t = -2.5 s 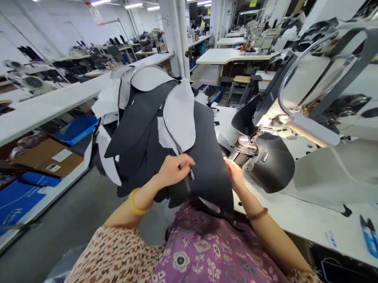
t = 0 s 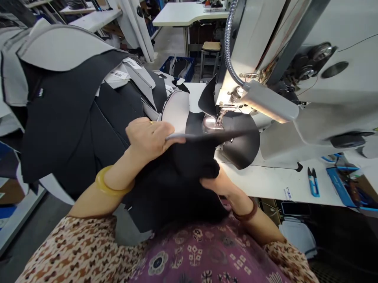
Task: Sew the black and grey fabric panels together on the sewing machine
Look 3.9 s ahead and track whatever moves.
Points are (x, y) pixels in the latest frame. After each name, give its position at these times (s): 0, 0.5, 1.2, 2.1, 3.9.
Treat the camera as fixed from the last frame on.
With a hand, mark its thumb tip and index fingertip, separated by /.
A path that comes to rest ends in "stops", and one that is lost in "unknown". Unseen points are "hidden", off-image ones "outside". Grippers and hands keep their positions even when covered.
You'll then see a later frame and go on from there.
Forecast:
black and grey joined fabric panel: (180, 177) (198, 164) (203, 161) (205, 159) (208, 174)
left hand: (182, 139)/(166, 138) (194, 126)/(187, 135) (211, 142)/(219, 131) (209, 138)/(221, 129) (191, 164)/(192, 165)
right hand: (202, 176)/(204, 170) (212, 137)/(211, 134) (223, 129)/(232, 132) (228, 120)/(236, 126) (227, 181)/(224, 178)

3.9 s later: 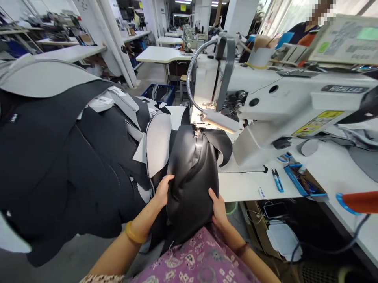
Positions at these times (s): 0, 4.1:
black and grey joined fabric panel: (192, 185) (189, 174)
blue thread snips: (278, 180) (274, 168)
left hand: (175, 177)/(176, 177) (195, 162)/(194, 159)
right hand: (208, 189)/(207, 187) (270, 165)/(270, 167)

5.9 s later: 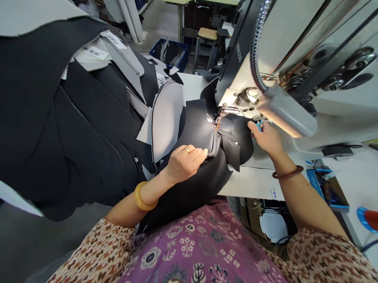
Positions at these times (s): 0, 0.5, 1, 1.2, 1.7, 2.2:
black and grey joined fabric panel: (195, 169) (191, 162) (203, 173) (203, 188) (200, 208) (205, 212)
curved black fabric panel with small label: (239, 135) (242, 141) (244, 146) stops
blue thread snips: (259, 126) (272, 135) (291, 147) outside outside (287, 161)
left hand: (201, 153)/(207, 152) (203, 153)/(205, 153) (207, 156)/(208, 151) (207, 153)/(213, 146) (203, 156)/(205, 156) (199, 167)/(202, 154)

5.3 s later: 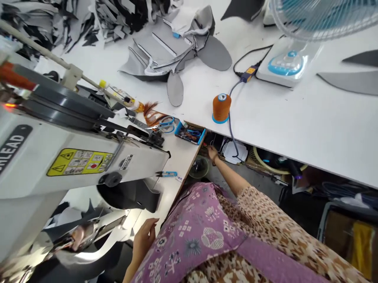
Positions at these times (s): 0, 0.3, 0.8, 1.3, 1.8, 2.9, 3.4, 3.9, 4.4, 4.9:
orange thread cone with blue base: (221, 108) (221, 108) (221, 108) (221, 108) (221, 108) (186, 153) (168, 186) (156, 189) (152, 189) (149, 196)
left hand: (152, 224)/(157, 220) (153, 219)/(162, 216) (166, 209)/(173, 209) (177, 194)/(183, 196) (170, 191)/(179, 194) (164, 170)/(172, 148) (158, 203)/(147, 194) (153, 203)/(134, 203) (151, 203)/(132, 202) (151, 206)/(125, 207)
right hand: (206, 145)/(205, 146) (215, 119)/(228, 103) (229, 152)/(229, 151) (267, 158)/(263, 156) (245, 155)/(243, 154) (164, 147)/(159, 136) (157, 196)/(165, 193) (134, 217)/(140, 212) (143, 205)/(148, 203) (138, 211)/(145, 206)

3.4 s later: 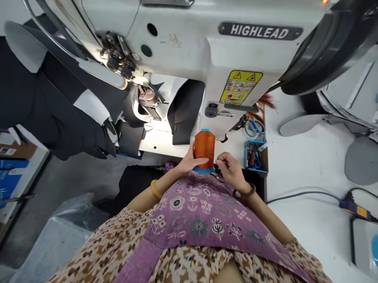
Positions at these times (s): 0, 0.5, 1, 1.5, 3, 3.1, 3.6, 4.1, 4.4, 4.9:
orange thread cone with blue base: (204, 151) (198, 141) (200, 139) (197, 140) hidden hidden outside outside stops
left hand: (209, 159)/(200, 139) (203, 152)/(189, 131) (203, 151)/(191, 129) (200, 152)/(187, 126) unknown
right hand: (217, 158)/(219, 163) (205, 151)/(207, 152) (200, 145)/(201, 148) (200, 146)/(203, 149) unknown

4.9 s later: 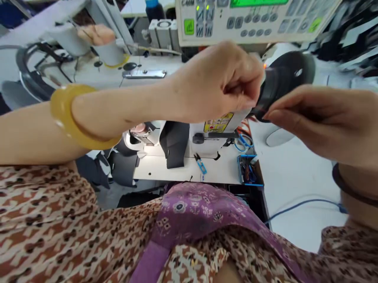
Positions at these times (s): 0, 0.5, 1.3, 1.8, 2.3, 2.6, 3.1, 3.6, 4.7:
blue thread snips: (200, 164) (200, 164) (210, 155) (212, 148) (202, 164) (209, 164) (209, 164) (209, 164) hidden
left hand: (252, 103)/(242, 108) (207, 154)/(206, 159) (190, 137)/(191, 140) (195, 139)/(194, 142) (187, 76)/(187, 90) unknown
right hand: (273, 114)/(274, 120) (215, 151)/(217, 156) (206, 154)/(206, 160) (205, 150)/(208, 149) (205, 166)/(200, 164) unknown

